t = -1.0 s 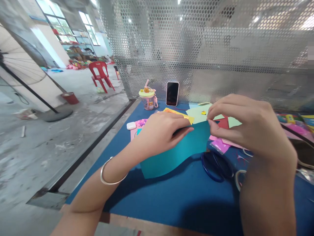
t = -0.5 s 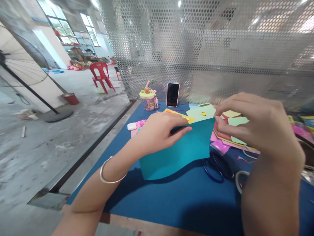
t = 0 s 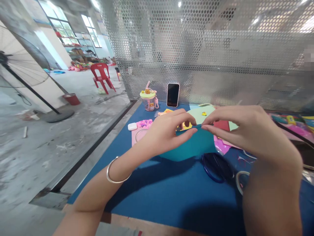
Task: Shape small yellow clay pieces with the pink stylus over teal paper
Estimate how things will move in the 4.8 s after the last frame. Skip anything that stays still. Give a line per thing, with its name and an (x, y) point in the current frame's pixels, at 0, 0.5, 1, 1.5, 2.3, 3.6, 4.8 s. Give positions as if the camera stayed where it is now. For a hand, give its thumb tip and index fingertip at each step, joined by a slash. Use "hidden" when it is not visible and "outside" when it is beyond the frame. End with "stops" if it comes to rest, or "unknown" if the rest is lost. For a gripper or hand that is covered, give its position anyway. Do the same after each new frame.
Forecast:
teal paper sheet: (186, 146) (186, 153) (204, 141) (210, 126) (227, 133) (213, 145) (197, 154)
left hand: (194, 130)/(193, 129) (189, 132)/(192, 133) (186, 129)/(190, 131) (183, 127)/(186, 127) (181, 126)/(184, 127) (201, 133)/(198, 135) (203, 139)/(191, 140)
right hand: (207, 127)/(205, 128) (201, 132)/(197, 133) (216, 122)/(214, 122) (241, 102)/(242, 102) (262, 91)/(260, 85) (221, 129)/(213, 128) (228, 134)/(223, 124)

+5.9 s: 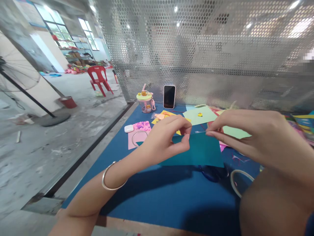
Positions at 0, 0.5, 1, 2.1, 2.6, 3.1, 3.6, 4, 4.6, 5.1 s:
teal paper sheet: (195, 149) (201, 142) (213, 130) (215, 129) (201, 153) (204, 149) (197, 151) (184, 170) (183, 178) (183, 178)
left hand: (186, 137)/(188, 138) (181, 132)/(183, 134) (177, 130)/(180, 132) (192, 133)/(194, 125) (195, 141)/(193, 139) (194, 140)/(193, 139) (188, 136)/(187, 138) (184, 137)/(185, 136) (198, 152)/(202, 151) (201, 155)/(202, 155)
right hand: (213, 135)/(213, 137) (225, 124)/(224, 123) (241, 103)/(246, 100) (223, 115)/(218, 113) (206, 136)/(201, 137) (216, 126)/(208, 126) (210, 127)/(203, 128) (194, 137)/(193, 136) (200, 154)/(197, 150) (200, 158)/(196, 152)

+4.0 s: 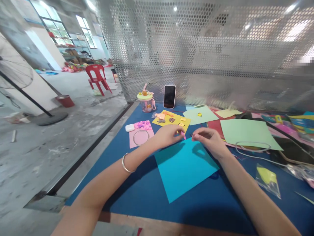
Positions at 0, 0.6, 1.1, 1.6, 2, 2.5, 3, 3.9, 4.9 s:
teal paper sheet: (185, 167) (184, 174) (184, 174) (184, 175) stops
left hand: (184, 136)/(185, 135) (199, 149)/(203, 149) (202, 152)/(203, 152) (201, 151)/(200, 152) (200, 157)/(199, 158) (199, 159)/(200, 159) (201, 158)/(204, 160) (201, 161)/(200, 164) (201, 155)/(199, 158)
right hand: (194, 136)/(193, 135) (201, 152)/(197, 148) (200, 155)/(197, 150) (199, 156)/(195, 151) (201, 162)/(196, 156) (199, 164)/(196, 158) (204, 162)/(199, 157) (200, 165)/(197, 160) (198, 166)/(195, 157)

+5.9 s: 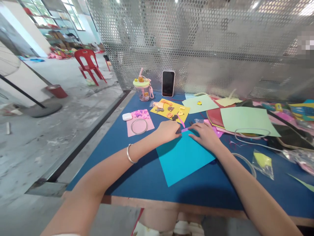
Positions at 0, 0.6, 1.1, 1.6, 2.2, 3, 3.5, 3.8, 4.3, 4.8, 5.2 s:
teal paper sheet: (184, 156) (182, 159) (192, 148) (183, 165) (179, 153) (193, 138) (186, 128) (191, 111) (183, 136) (186, 123) (178, 147)
left hand: (181, 135)/(178, 133) (186, 133)/(185, 133) (163, 133)/(161, 133) (188, 138)/(187, 137) (178, 131)/(175, 126) (197, 163)/(196, 132) (161, 121)/(160, 117) (154, 121)/(154, 114) (170, 136)/(172, 129) (156, 125)/(157, 113) (177, 146)/(177, 134)
right hand: (190, 135)/(188, 129) (188, 132)/(187, 129) (210, 128)/(210, 126) (191, 141)/(189, 136) (192, 147)/(189, 137) (198, 140)/(197, 133) (207, 135)/(214, 123) (212, 135)/(213, 122) (187, 140)/(201, 115) (191, 131)/(198, 114) (187, 136)/(184, 125)

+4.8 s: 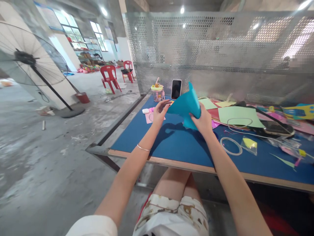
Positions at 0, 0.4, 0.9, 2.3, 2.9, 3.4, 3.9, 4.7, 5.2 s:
teal paper sheet: (187, 107) (182, 124) (186, 120) (187, 131) (189, 133) (187, 135) (185, 132) stops
left hand: (169, 105)/(169, 100) (181, 119)/(182, 110) (178, 115)/(178, 115) (172, 119)/(174, 120) (184, 121)/(185, 116) (185, 123)/(185, 123) (182, 121)/(182, 120) (181, 121)/(181, 120) (179, 119)/(180, 118)
right hand: (191, 114)/(195, 102) (189, 119)/(187, 112) (189, 119)/(190, 118) (192, 122)/(191, 122) (191, 122)/(188, 120) (190, 124)/(188, 123) (199, 121)/(197, 121) (197, 120)/(195, 120) (207, 120)/(205, 120)

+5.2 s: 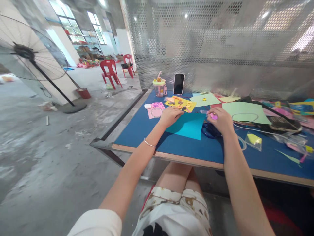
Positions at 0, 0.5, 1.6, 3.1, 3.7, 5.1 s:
teal paper sheet: (188, 125) (187, 116) (184, 113) (186, 107) (197, 121) (185, 140)
left hand: (182, 114)/(183, 114) (178, 107)/(178, 107) (175, 106)/(176, 105) (171, 102)/(173, 102) (202, 125)/(193, 100) (181, 125)/(183, 118)
right hand: (211, 116)/(209, 115) (198, 151)/(205, 138) (201, 142)/(206, 131) (205, 110)/(210, 102) (198, 115)/(199, 117) (203, 123)/(208, 133)

